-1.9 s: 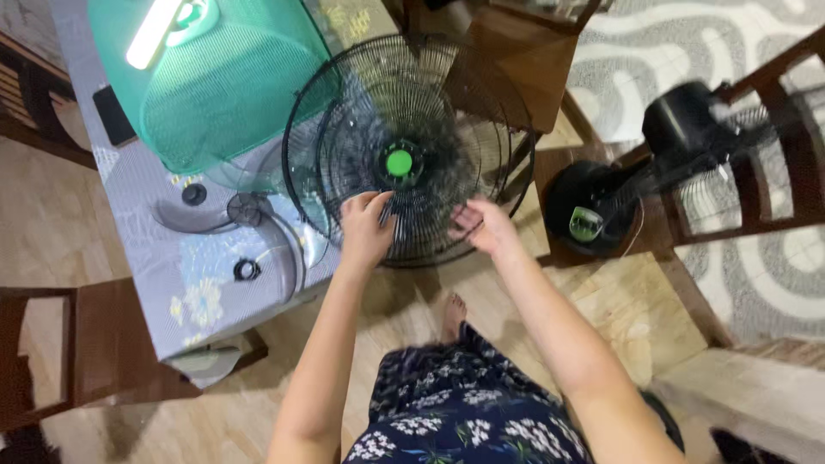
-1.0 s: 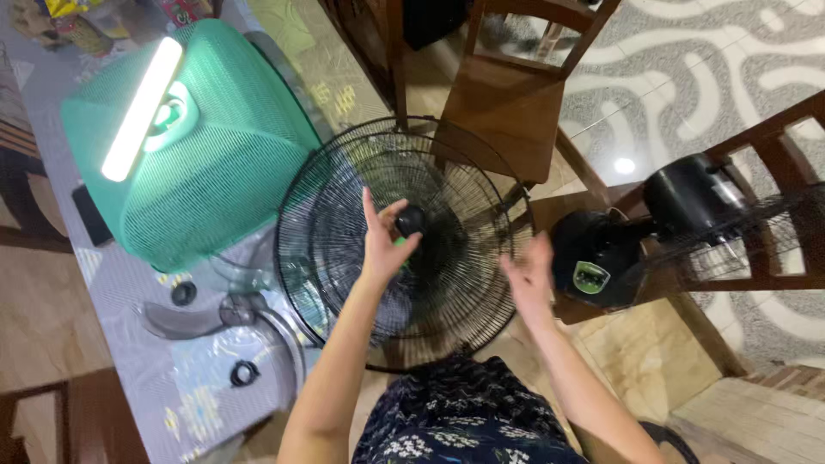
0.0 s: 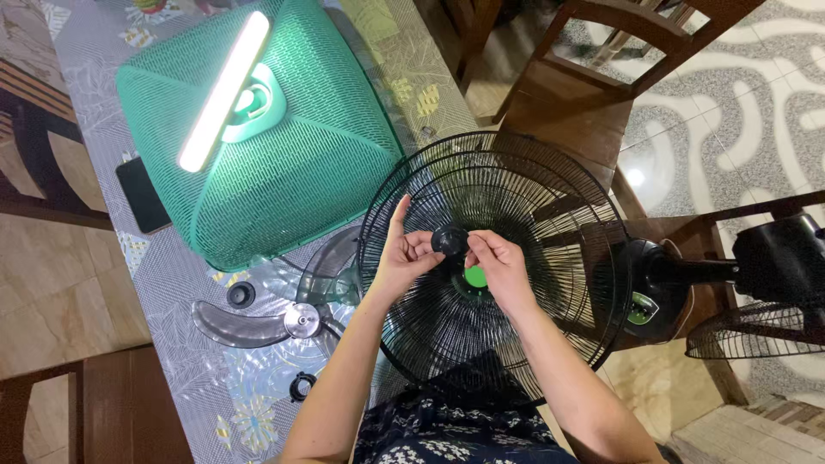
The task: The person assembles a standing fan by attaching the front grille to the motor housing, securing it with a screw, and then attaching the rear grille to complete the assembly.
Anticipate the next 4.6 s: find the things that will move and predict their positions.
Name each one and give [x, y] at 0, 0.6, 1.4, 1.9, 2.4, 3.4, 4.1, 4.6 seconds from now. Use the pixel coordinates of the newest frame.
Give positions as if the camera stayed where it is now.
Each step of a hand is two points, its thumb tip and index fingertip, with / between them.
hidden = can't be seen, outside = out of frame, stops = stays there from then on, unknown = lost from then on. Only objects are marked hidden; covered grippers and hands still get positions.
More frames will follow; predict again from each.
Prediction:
black wire front grille with green center: [480, 273] [480, 273] [480, 273] [464, 255] [560, 167] [589, 161] [500, 205] [587, 173]
black wire rear grille with open hub: [485, 273] [485, 273] [485, 273] [485, 273] [479, 249] [459, 252] [447, 214] [238, 232]
round black cap: [449, 241] [440, 233] [295, 145] stops
left hand: [439, 257]/[403, 197] [428, 249]/[402, 194] [343, 201]/[334, 183] [358, 218]/[341, 193] [368, 287]/[337, 263] [321, 273]/[313, 267] [290, 292]/[298, 275] [145, 408]/[167, 375]
right hand: [472, 240]/[462, 240] [467, 237]/[456, 233] [584, 241]/[598, 224] [583, 277]/[577, 267] [684, 238]/[673, 227] [682, 247]/[680, 241] [656, 229]/[649, 213] [707, 230]/[714, 218]

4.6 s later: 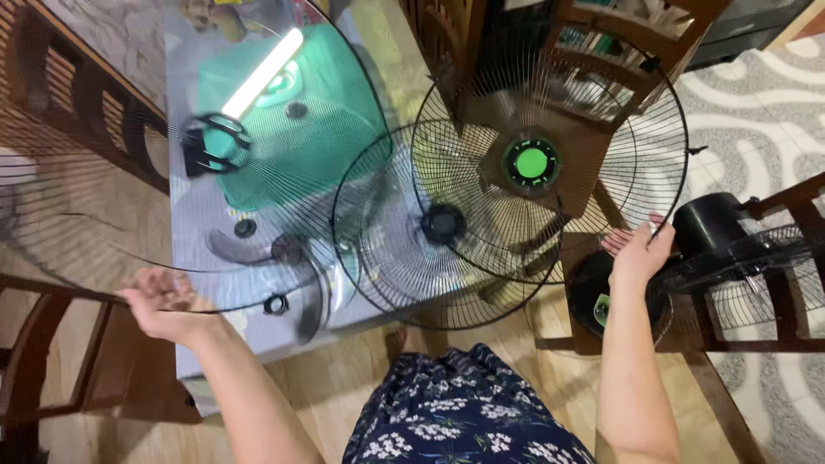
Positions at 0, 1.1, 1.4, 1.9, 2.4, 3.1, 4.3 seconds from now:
black wire front grille with green center: [531, 162] [520, 225] [458, 237] stops
black wire rear grille with open hub: [217, 143] [646, 171] [792, 318] outside outside outside outside
left hand: [118, 296]/[143, 276] [396, 158]/[419, 146] [528, 204]/[547, 199] [677, 407]/[676, 398] [662, 357]/[674, 361] outside outside/[416, 447]
right hand: [644, 225]/[651, 215] [593, 302]/[588, 293] [695, 446]/[694, 423] outside outside outside outside

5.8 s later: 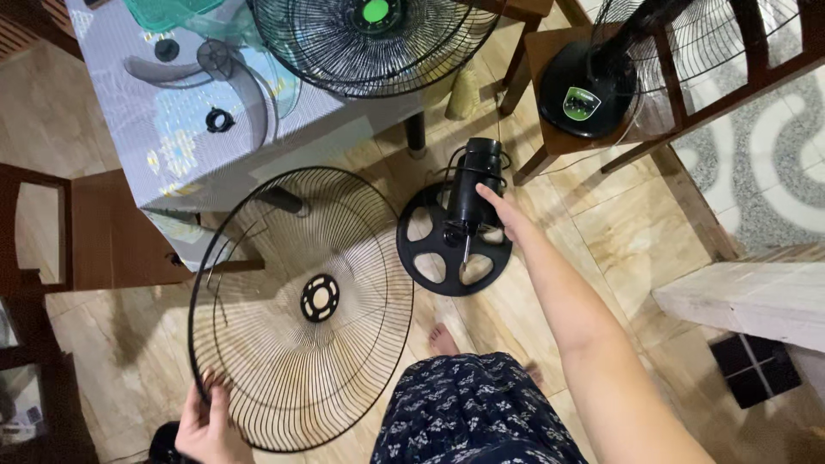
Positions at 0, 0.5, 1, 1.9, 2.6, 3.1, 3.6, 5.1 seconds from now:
black wire rear grille with open hub: [320, 298] [340, 292] [308, 289] [488, 248] [487, 221] [482, 225] [487, 223] [510, 216]
black fan stand with motor and spoked base: [465, 213] [479, 197] stops
left hand: [219, 389]/[206, 375] [217, 374]/[198, 352] [157, 378]/[133, 358] [417, 210]/[442, 188] [398, 195]/[422, 175] [399, 193]/[419, 178] [407, 195]/[438, 174] [524, 177]/[501, 182]
right hand: [481, 188]/[479, 191] [474, 244]/[471, 240] [437, 288]/[434, 283] [538, 292]/[552, 298] [473, 232]/[467, 236] [472, 231]/[470, 231] [475, 229]/[473, 228] [486, 222]/[495, 217]

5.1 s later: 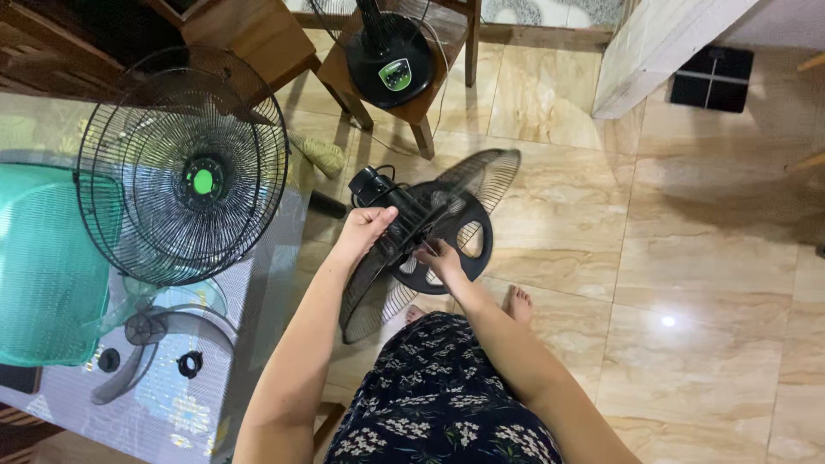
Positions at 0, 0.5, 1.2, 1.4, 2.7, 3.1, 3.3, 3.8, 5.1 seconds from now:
black wire rear grille with open hub: [423, 235] [419, 237] [418, 245] [437, 235] [408, 247] [411, 255] [410, 253] [401, 252] [407, 244]
black plastic locking ring nut: [190, 365] [190, 365] [190, 365] [190, 365] [395, 298] [403, 277] [403, 274] [399, 266] [410, 253]
left hand: [392, 212]/[383, 232] [391, 208]/[387, 228] [347, 251]/[343, 257] [272, 308]/[273, 312] [407, 303]/[405, 300] [404, 276]/[405, 272] [395, 271]/[398, 269] [386, 268]/[393, 263] [387, 264]/[398, 258]
right hand: [417, 251]/[420, 239] [419, 243]/[424, 252] [421, 247]/[427, 241] [419, 248]/[428, 237] [401, 249]/[409, 248] [408, 253]/[409, 250] [408, 243]/[413, 254] [398, 275]/[401, 246] [403, 260]/[417, 246]

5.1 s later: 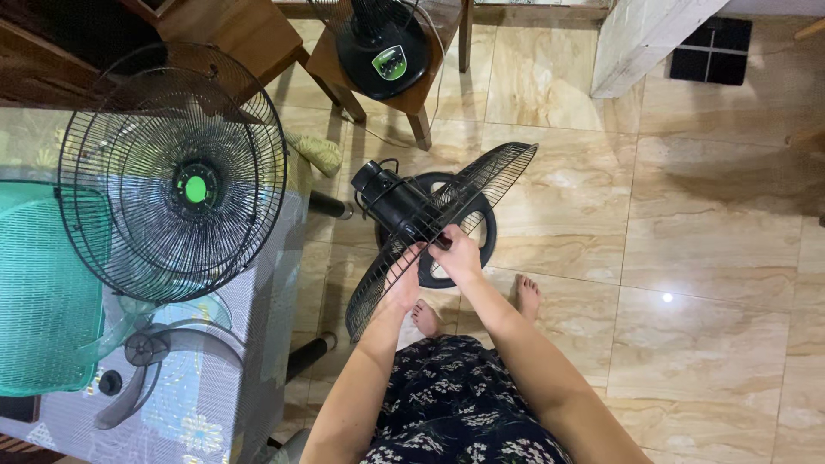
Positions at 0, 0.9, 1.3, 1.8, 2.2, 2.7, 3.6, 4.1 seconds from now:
left hand: [413, 254]/[423, 247] [378, 297]/[381, 251] [360, 288]/[370, 257] [359, 287]/[369, 256] [360, 288]/[370, 257] [362, 286]/[372, 256] [370, 287]/[382, 257] [370, 287]/[382, 256]
right hand: [432, 249]/[445, 233] [431, 244]/[440, 226] [427, 246]/[443, 229] [430, 236]/[440, 233] [442, 222]/[448, 223] [435, 229]/[447, 224] [448, 219]/[446, 218] [444, 218]/[447, 215]

